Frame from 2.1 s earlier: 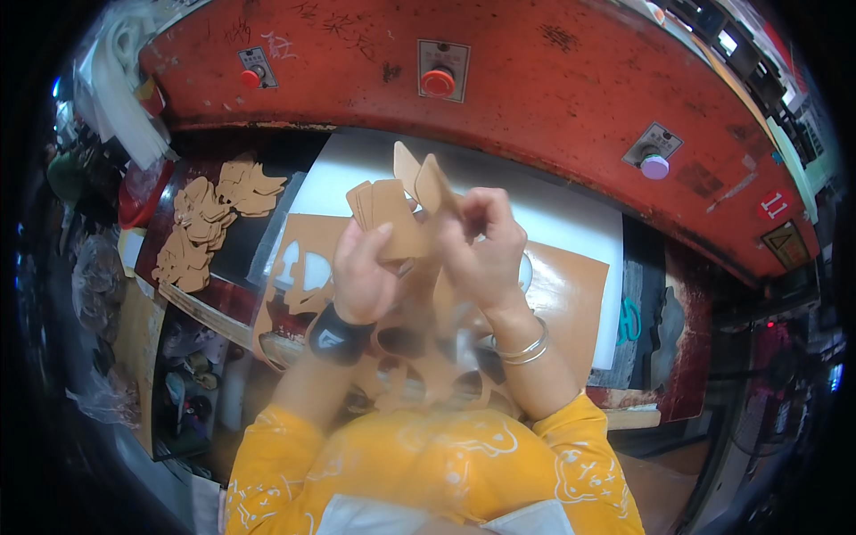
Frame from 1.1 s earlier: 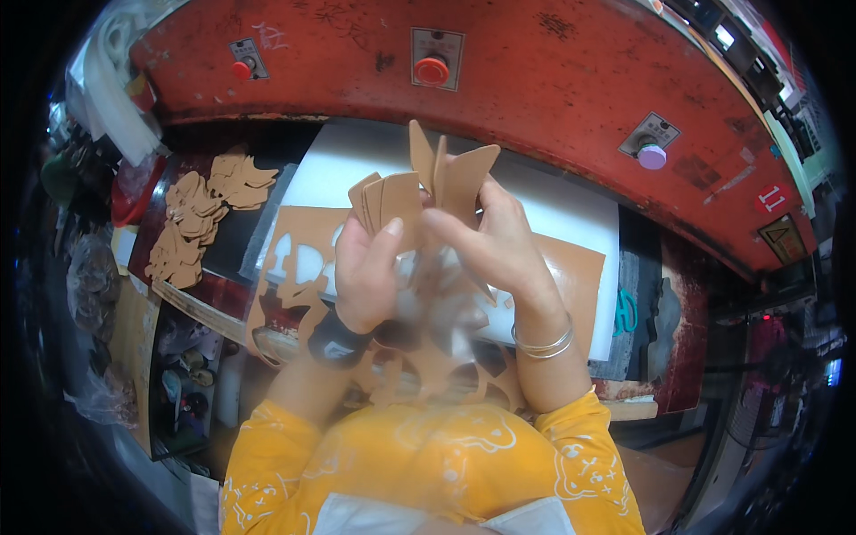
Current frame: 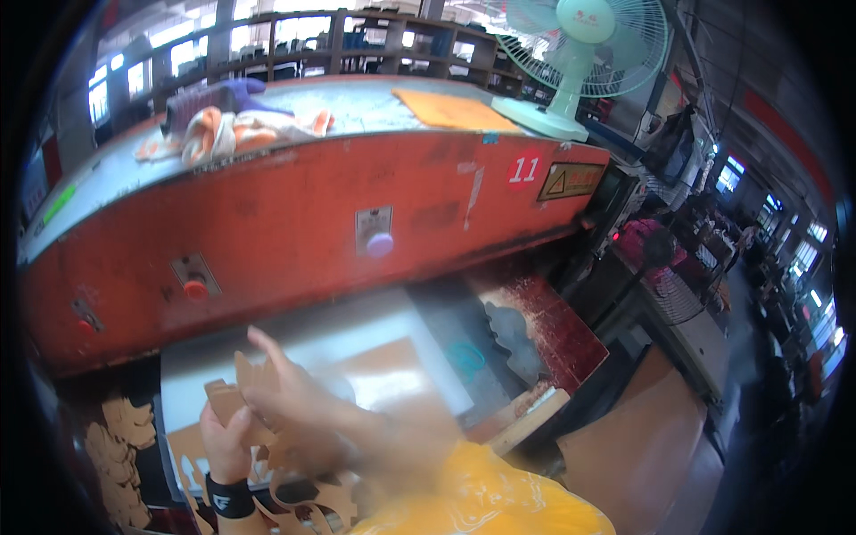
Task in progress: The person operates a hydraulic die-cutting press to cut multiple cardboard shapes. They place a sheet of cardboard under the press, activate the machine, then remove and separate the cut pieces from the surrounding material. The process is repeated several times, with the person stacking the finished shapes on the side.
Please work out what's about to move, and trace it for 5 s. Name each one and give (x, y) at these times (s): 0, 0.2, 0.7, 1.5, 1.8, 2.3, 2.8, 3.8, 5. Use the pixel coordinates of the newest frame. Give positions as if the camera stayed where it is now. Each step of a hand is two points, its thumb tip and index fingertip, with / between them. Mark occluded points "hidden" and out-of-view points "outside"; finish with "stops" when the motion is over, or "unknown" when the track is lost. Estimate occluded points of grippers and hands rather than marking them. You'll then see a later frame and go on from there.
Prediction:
bunch of tan cut cardboard pieces: (247, 395) (255, 389) (261, 412) hidden hidden hidden hidden hidden hidden
tan cardboard sheet full of cut-out holes: (321, 448) (321, 448) (321, 448) (321, 448) (321, 448) (330, 461) (422, 512) outside outside
glossy tan cardboard sheet: (639, 448) (639, 448) (639, 448) (639, 448) (639, 448) (639, 448) (639, 448) (639, 448) (690, 442)
left hand: (245, 407)/(239, 383) (237, 402)/(234, 382) (282, 422)/(280, 393) unknown
right hand: (245, 391)/(252, 334) (273, 402)/(260, 344) (265, 397)/(284, 388) (344, 379)/(344, 375) (439, 366)/(439, 349) (449, 437)/(478, 409) outside outside outside

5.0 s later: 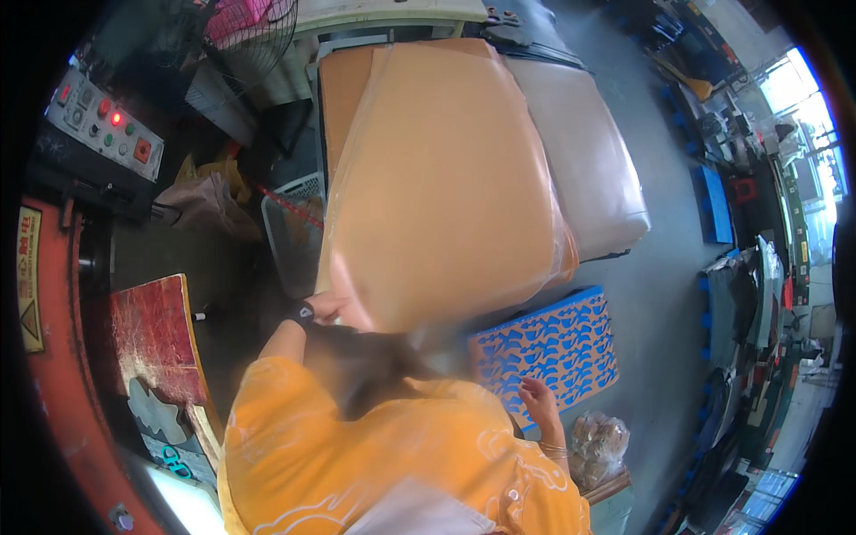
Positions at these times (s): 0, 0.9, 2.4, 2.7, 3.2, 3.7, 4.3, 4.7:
glossy tan cardboard sheet: (435, 187) (434, 195) outside outside outside outside outside outside
grey metal cutting die: (158, 412) (158, 412) (158, 412) (158, 412) (158, 412) (149, 383) outside outside
left hand: (351, 300)/(347, 306) (555, 148)/(556, 145) outside outside outside outside outside outside
right hand: (519, 390)/(523, 380) (619, 166)/(597, 166) (209, 499)/(189, 478) (256, 481)/(247, 464) (132, 442)/(116, 420) (191, 399)/(155, 385) outside outside

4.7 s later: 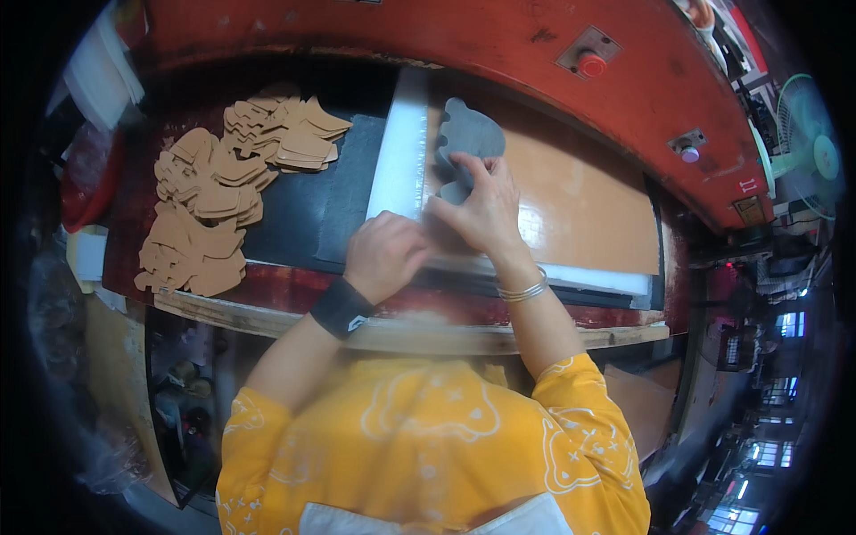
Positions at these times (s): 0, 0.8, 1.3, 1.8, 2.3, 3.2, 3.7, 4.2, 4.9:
grey metal cutting die: (467, 154) (462, 184) (449, 204) (449, 204) (449, 204) (507, 155) (514, 171) (513, 207) hidden
red wooden sliding press tray: (428, 302) (428, 302) (452, 290) (442, 276) (456, 287) (482, 282) (482, 282) (489, 306) (503, 311)
left hand: (422, 254)/(420, 247) (423, 258)/(418, 249) (440, 326)/(439, 321) (443, 312)/(429, 314) (443, 315)/(430, 320) (419, 226)/(433, 200) (406, 225)/(420, 201) (479, 330)/(487, 323) (472, 307)/(460, 309)
right hand: (438, 201)/(455, 160) (482, 197)/(505, 163) (727, 209)/(735, 222) (519, 333)/(519, 314) (516, 338)/(516, 314) (527, 208)/(523, 159) (490, 226)/(505, 186) (689, 191)/(713, 199) (527, 340)/(528, 313)

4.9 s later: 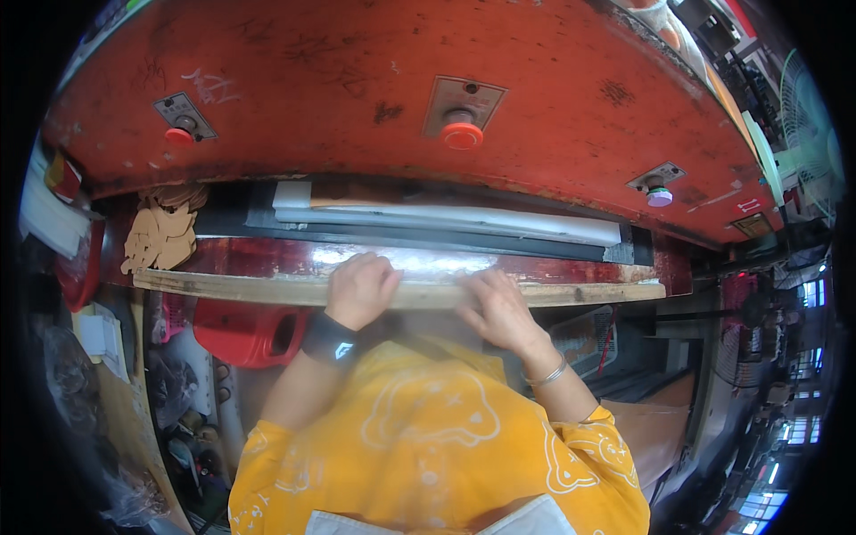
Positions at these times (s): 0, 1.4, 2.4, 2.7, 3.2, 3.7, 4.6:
grey metal cutting die: hidden (495, 134) (478, 181) (478, 175) (479, 166) (479, 157) (559, 158)
red wooden sliding press tray: (421, 267) (424, 248) (440, 270) (442, 270) (446, 272) (449, 264) (445, 270)
left hand: (396, 272)/(386, 275) (365, 191)/(371, 160) (419, 288)/(423, 279) (415, 278)/(409, 281) (413, 282)/(403, 286) (429, 251)/(431, 229) (412, 240)/(422, 188)
right hand: (466, 306)/(463, 276) (499, 187)/(507, 157) (652, 124)/(685, 139) (525, 270)/(533, 246) (477, 310)/(478, 287) (458, 195)/(482, 152) (601, 186)/(572, 169)

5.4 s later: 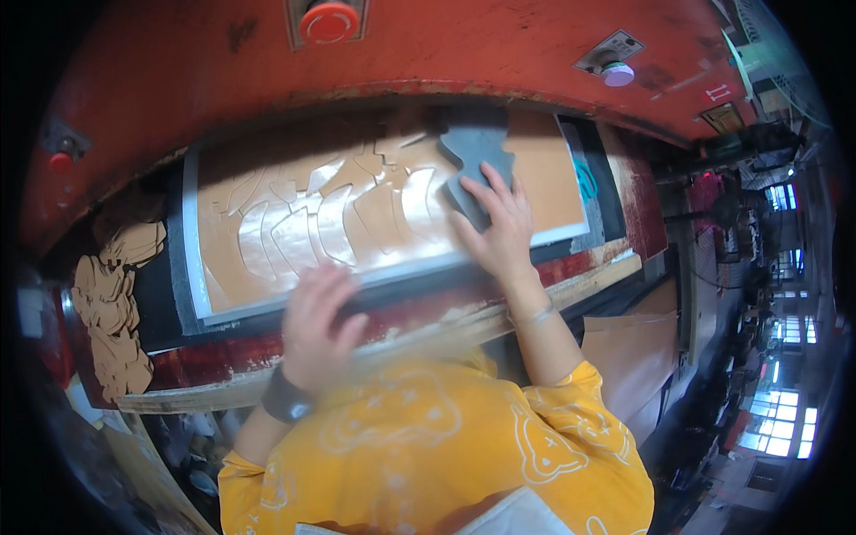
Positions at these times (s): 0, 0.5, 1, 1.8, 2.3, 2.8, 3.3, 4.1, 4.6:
grey metal cutting die: (476, 167) (489, 210) (484, 191) (476, 159) (545, 137) (539, 134) (550, 189) (528, 141) (518, 120)
red wooden sliding press tray: (395, 318) (407, 312) (417, 304) (429, 300) (426, 300) (426, 300) (438, 287) (458, 147) (473, 228)
left hand: (363, 324)/(359, 281) (395, 343)/(394, 332) (389, 340)/(390, 335) (420, 318)/(420, 297) (400, 282)/(415, 227) (396, 274)/(405, 229) (409, 311)/(414, 300) (359, 164)/(340, 174) (380, 254)/(359, 259)
right hand: (462, 216)/(471, 183) (640, 152)/(676, 148) (480, 320)/(478, 301) (456, 212)/(474, 171) (560, 183)/(555, 158) (526, 195)/(536, 165) (606, 75)/(666, 81) (461, 165)/(461, 159) (502, 151)/(526, 127)

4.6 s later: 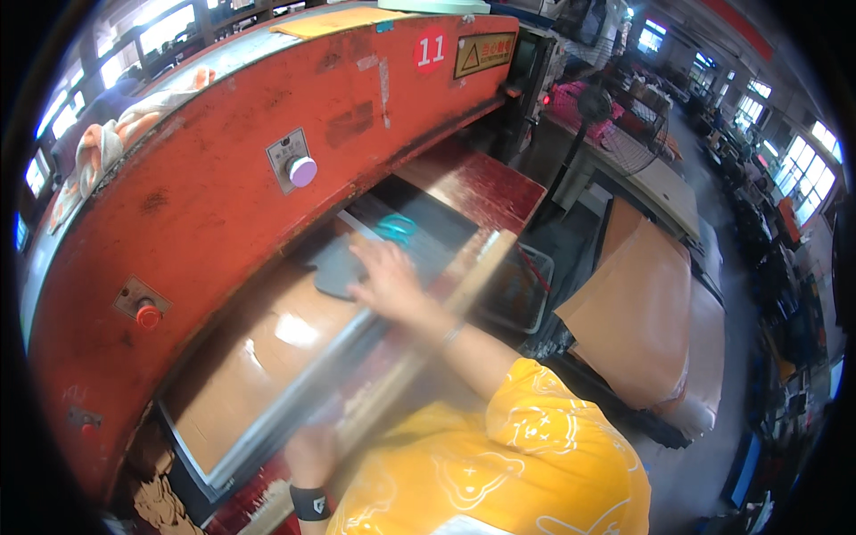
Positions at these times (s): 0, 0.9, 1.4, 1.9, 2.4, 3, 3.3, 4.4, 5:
glossy tan cardboard sheet: (274, 341) (320, 361) (347, 369) (359, 357) (367, 365) (382, 366) (382, 366) (382, 366) (365, 391)
grey metal cutting die: (342, 265) (452, 232) (474, 241) stops
red wooden sliding press tray: (368, 374) (452, 399) stops
bunch of tan cut cardboard pieces: hidden hidden hidden (437, 326) (307, 279) (330, 273) (328, 269) (409, 346) (265, 296)
left hand: (332, 430)/(324, 441) (358, 451)/(326, 416) (388, 461)/(372, 427) (431, 320)/(428, 298) (279, 287)/(287, 266) (305, 278)/(315, 253) (292, 270)/(299, 252) (404, 385)/(413, 348) (218, 302)/(229, 281)
right hand: (350, 298)/(354, 262) (461, 263)/(459, 233) (478, 363)/(456, 367) (469, 329)/(450, 341) (496, 345)/(485, 348) (362, 275)/(377, 253) (379, 286)/(385, 278) (447, 387)/(422, 385) (449, 379)/(435, 384)

